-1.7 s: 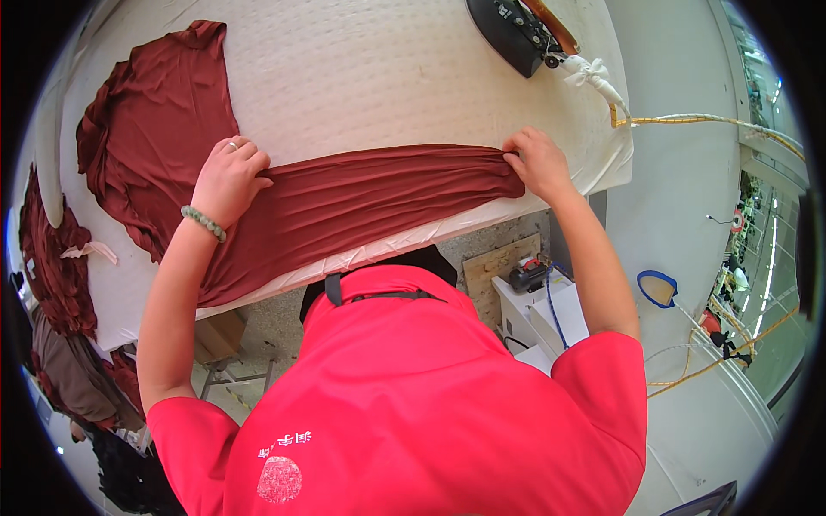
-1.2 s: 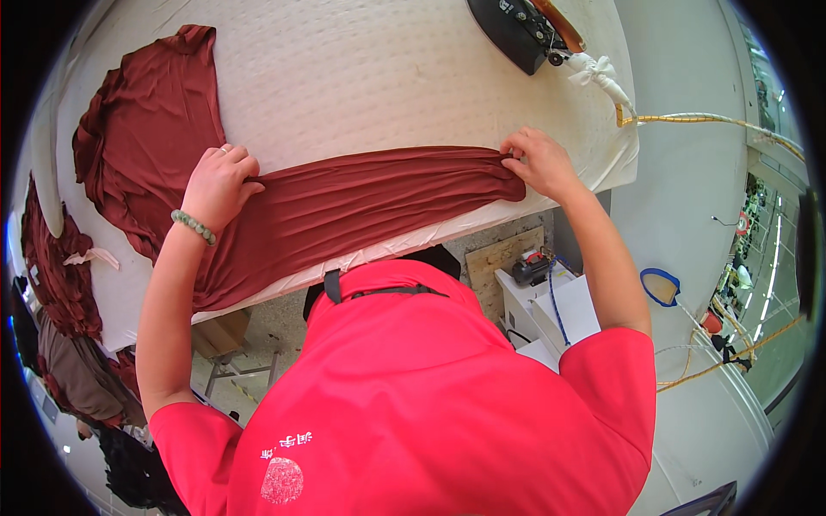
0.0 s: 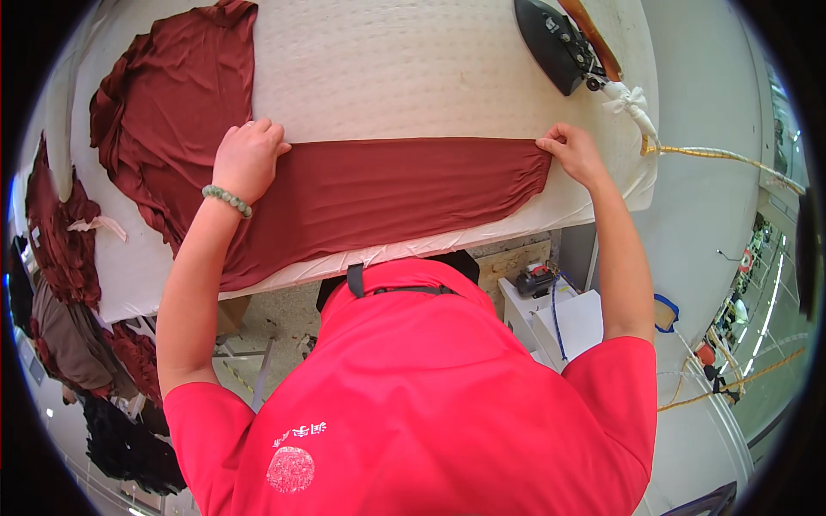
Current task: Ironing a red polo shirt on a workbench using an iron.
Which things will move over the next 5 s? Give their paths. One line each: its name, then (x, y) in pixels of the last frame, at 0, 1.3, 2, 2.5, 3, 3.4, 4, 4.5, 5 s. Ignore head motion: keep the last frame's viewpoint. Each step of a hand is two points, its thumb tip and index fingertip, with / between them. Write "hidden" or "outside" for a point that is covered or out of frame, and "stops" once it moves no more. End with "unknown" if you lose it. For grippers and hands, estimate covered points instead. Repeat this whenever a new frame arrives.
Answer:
dark red long-sleeved shirt: (196, 142) (263, 197) (267, 210) (249, 193) (192, 178) (249, 165) (212, 159) (261, 139) (290, 160)
black steam iron with wooden handle: (563, 44) (497, 102) (511, 115) (401, 130) (327, 114) (467, 28) (481, 32) stops
left hand: (283, 144)/(272, 145) (537, 178)/(543, 148) (267, 150)/(265, 135) (270, 138)/(264, 137) (248, 147)/(239, 127) (208, 266)/(203, 267) (149, 192)/(156, 193) (214, 215)/(216, 230) (253, 255)/(260, 265)
right hand: (540, 142)/(547, 145) (515, 84)/(506, 44) (543, 116)/(517, 90) (420, 132)/(415, 102) (333, 97)/(350, 75) (467, 8)/outside (551, 102)/(554, 96) (608, 127)/(611, 124) (585, 143)/(595, 139)

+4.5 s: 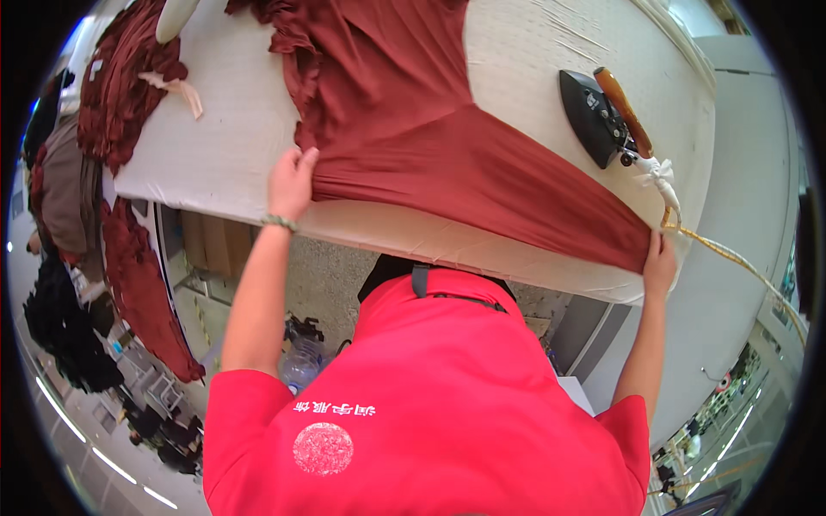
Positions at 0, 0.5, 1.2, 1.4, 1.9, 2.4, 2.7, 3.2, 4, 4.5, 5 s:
dark red long-sleeved shirt: (400, 103) (410, 136) (398, 148) (389, 140) (387, 149) (399, 157) (404, 157) (401, 171) (420, 134) (411, 128) (406, 112)
black steam iron with wooden handle: (601, 116) (601, 116) (562, 146) (456, 183) (502, 164) (554, 225) (643, 183) (642, 176) (642, 176) (642, 178) (495, 155)
left hand: (311, 143)/(301, 159) (329, 199)/(328, 212) (329, 208)/(333, 219) (332, 213)/(335, 220) (329, 225)/(317, 229) (294, 224)/(297, 230) (277, 214)/(285, 217) (177, 280)/(183, 244) (420, 7)/(401, 17) (436, 46)/(415, 43) (451, 40)/(440, 38)
right hand: (658, 226)/(659, 225) (635, 234)/(643, 234) (565, 142)/(575, 127) (471, 193)/(480, 169) (498, 176)/(515, 159) (558, 229)/(577, 219) (650, 183)/(659, 187) (589, 260)/(594, 245) (634, 262)/(638, 264) (659, 182)/(673, 174) (523, 160)/(532, 128)

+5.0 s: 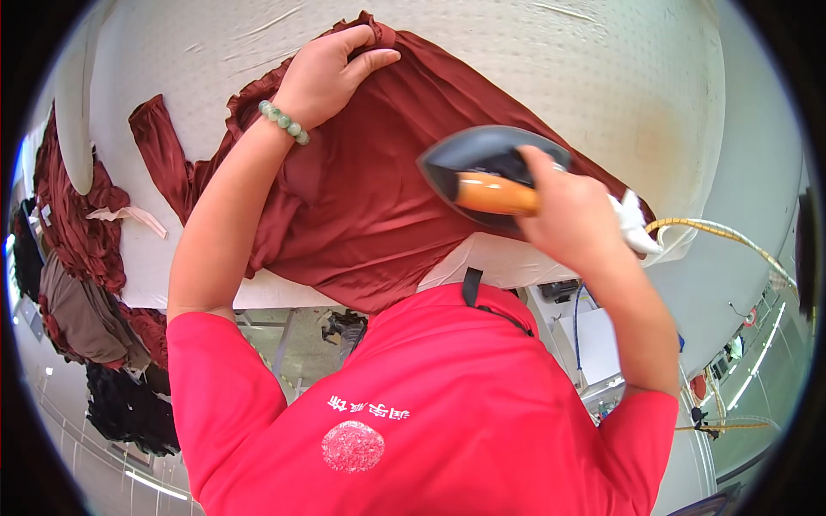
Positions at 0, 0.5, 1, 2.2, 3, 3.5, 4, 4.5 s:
dark red long-sleeved shirt: (374, 174) (387, 176) (379, 170) (383, 164) (395, 167) (413, 161) (406, 178) (414, 179)
black steam iron with wooden handle: (493, 178) (573, 224) (568, 213) (642, 108) stops
left hand: (398, 55)/(381, 49) (387, 36)/(376, 40) (346, 21)/(356, 16) (374, 40)/(357, 7) (461, 74)/(466, 50) (520, 105)/(521, 98) (619, 255)/(642, 218) (467, 221)/(471, 231)
right hand: (528, 195)/(534, 151) (584, 247)/(600, 224) (586, 251)/(599, 229) (464, 208)/(454, 228) (622, 226)/(620, 225) (668, 240)/(662, 241) (652, 245)/(665, 236) (681, 146)/(690, 144)

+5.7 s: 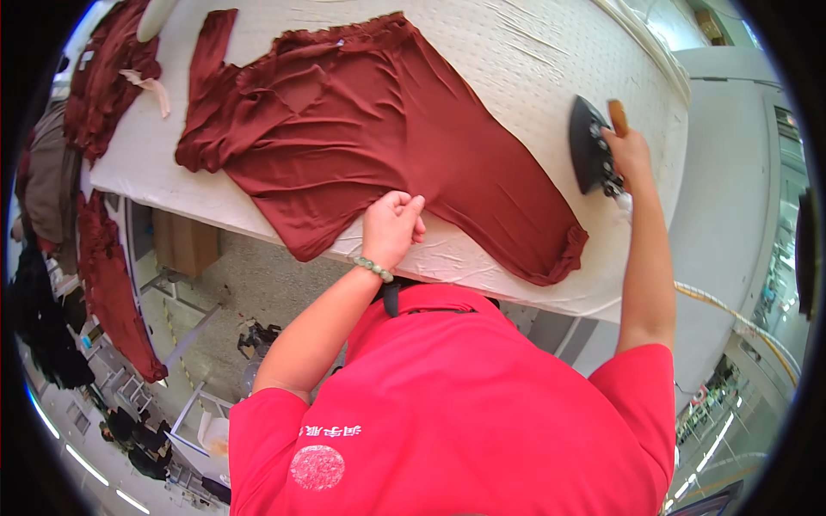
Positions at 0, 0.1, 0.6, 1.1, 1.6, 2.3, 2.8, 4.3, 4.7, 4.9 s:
dark red long-sleeved shirt: (374, 135) (354, 137) (334, 128) (219, 207) (374, 88) (397, 109) (386, 93) (181, 206) (239, 187) (208, 206)
left hand: (417, 198)/(417, 208) (400, 196)/(401, 203) (237, 93)/(236, 81) (109, 163)/(107, 151) (244, 86)/(241, 61) (214, 195)/(219, 185) (160, 175)/(165, 159) unknown
right hand: (601, 130)/(611, 141) (607, 133)/(619, 139) (446, 113)/(457, 106) (696, 272)/(703, 260) (541, 120)/(565, 89) (550, 201)/(553, 187) (581, 195)/(576, 169) (724, 440)/(758, 397) (738, 436)/(761, 400) (721, 450)/(742, 422)

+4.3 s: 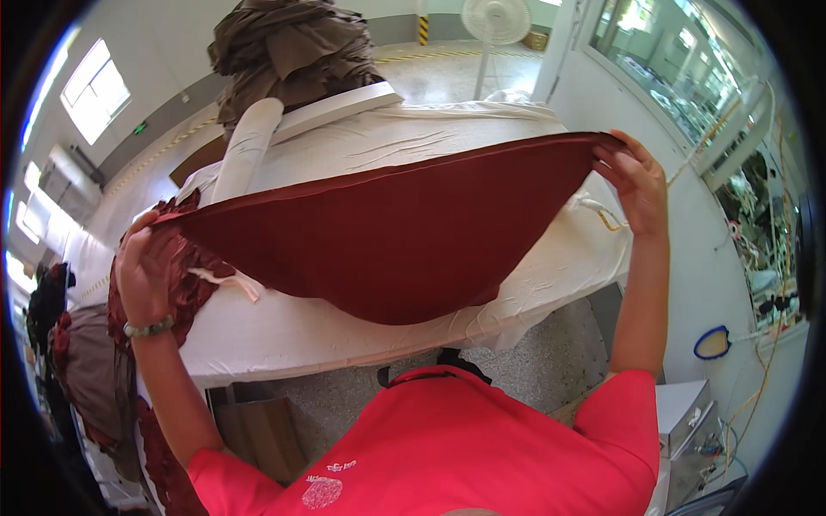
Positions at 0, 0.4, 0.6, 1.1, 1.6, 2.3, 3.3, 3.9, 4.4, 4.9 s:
dark red long-sleeved shirt: (394, 232) (415, 223) (407, 229) (419, 287) (391, 106) (390, 200) (405, 246) (397, 252) (405, 250) (404, 244)
left hand: (141, 233)/(151, 214) (154, 222)/(157, 211) (148, 227)/(154, 218) (167, 228)/(179, 220) (197, 135)/(205, 128) (292, 270)/(293, 270) (302, 315)/(297, 312) (288, 188)/(283, 194) (354, 172)/(339, 162) (347, 165)/(339, 159)
right hand: (624, 151)/(612, 132) (636, 144)/(625, 131) (652, 157)/(641, 144) (666, 163)/(657, 154) (564, 51)/(560, 36) (554, 202)/(550, 201) (516, 225)/(515, 222) (453, 151)/(449, 151) (409, 155)/(415, 141) (410, 150)/(413, 144)

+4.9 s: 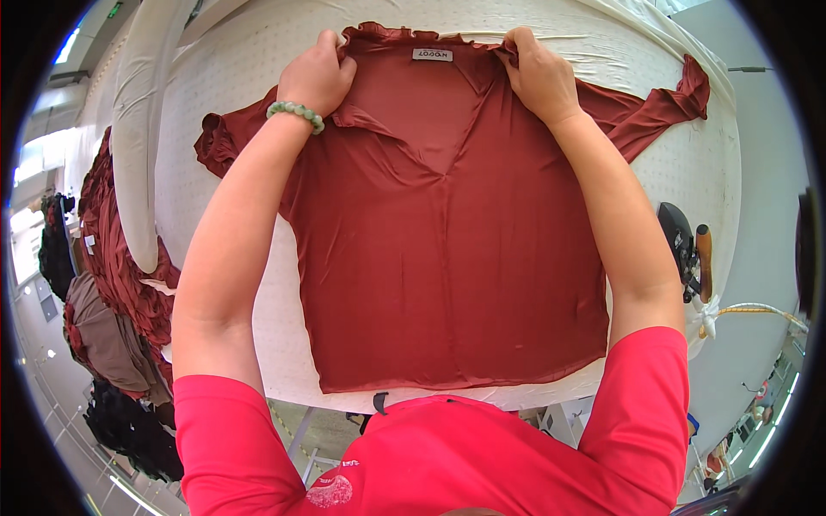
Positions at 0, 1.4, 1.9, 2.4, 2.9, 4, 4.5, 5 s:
dark red long-sleeved shirt: (445, 219) (451, 238) (442, 253) (439, 257) (434, 257) (440, 271) (435, 261) (449, 255)
left hand: (350, 61)/(335, 45) (409, 60)/(467, 66) (414, 49)/(462, 56) (448, 138)/(439, 112) (446, 143)/(433, 123) (443, 172)/(424, 156) (443, 165)/(434, 151) (334, 339)/(331, 314)
right hand: (502, 50)/(513, 42) (426, 380)/(444, 354) (430, 395)/(450, 379) (459, 374)/(460, 369) (462, 373)/(454, 375) (462, 374)/(455, 381) (463, 371)/(449, 381) (474, 383)/(490, 373)

